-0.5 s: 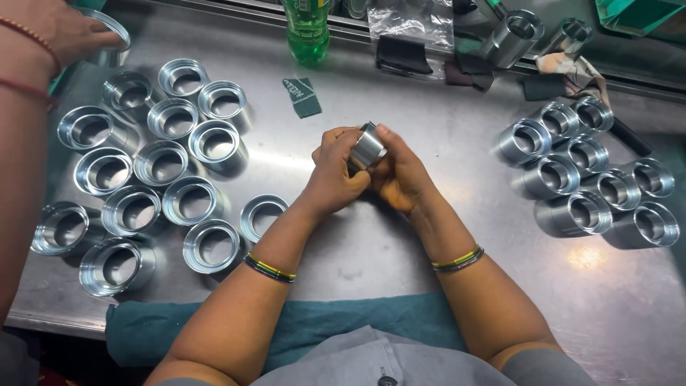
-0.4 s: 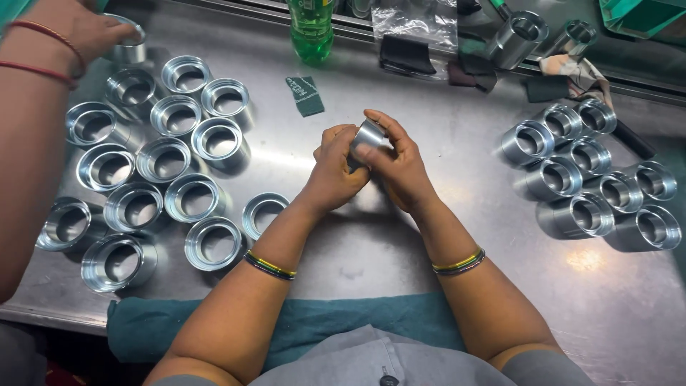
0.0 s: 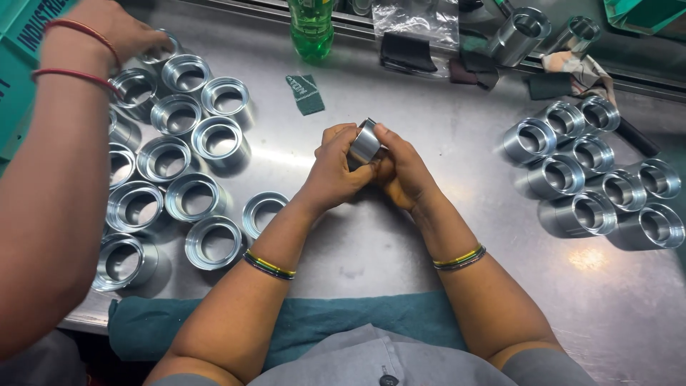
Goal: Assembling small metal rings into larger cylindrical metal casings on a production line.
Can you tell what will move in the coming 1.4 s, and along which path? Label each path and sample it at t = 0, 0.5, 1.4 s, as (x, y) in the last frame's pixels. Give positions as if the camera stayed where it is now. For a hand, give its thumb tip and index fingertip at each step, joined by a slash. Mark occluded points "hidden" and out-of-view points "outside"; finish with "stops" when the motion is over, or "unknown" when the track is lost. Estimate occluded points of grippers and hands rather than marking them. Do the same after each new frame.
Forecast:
left hand: (370, 168)/(368, 132) (378, 158)/(374, 138) (366, 153)/(374, 148)
right hand: (381, 129)/(363, 132) (393, 120)/(356, 146) (394, 120)/(362, 147)

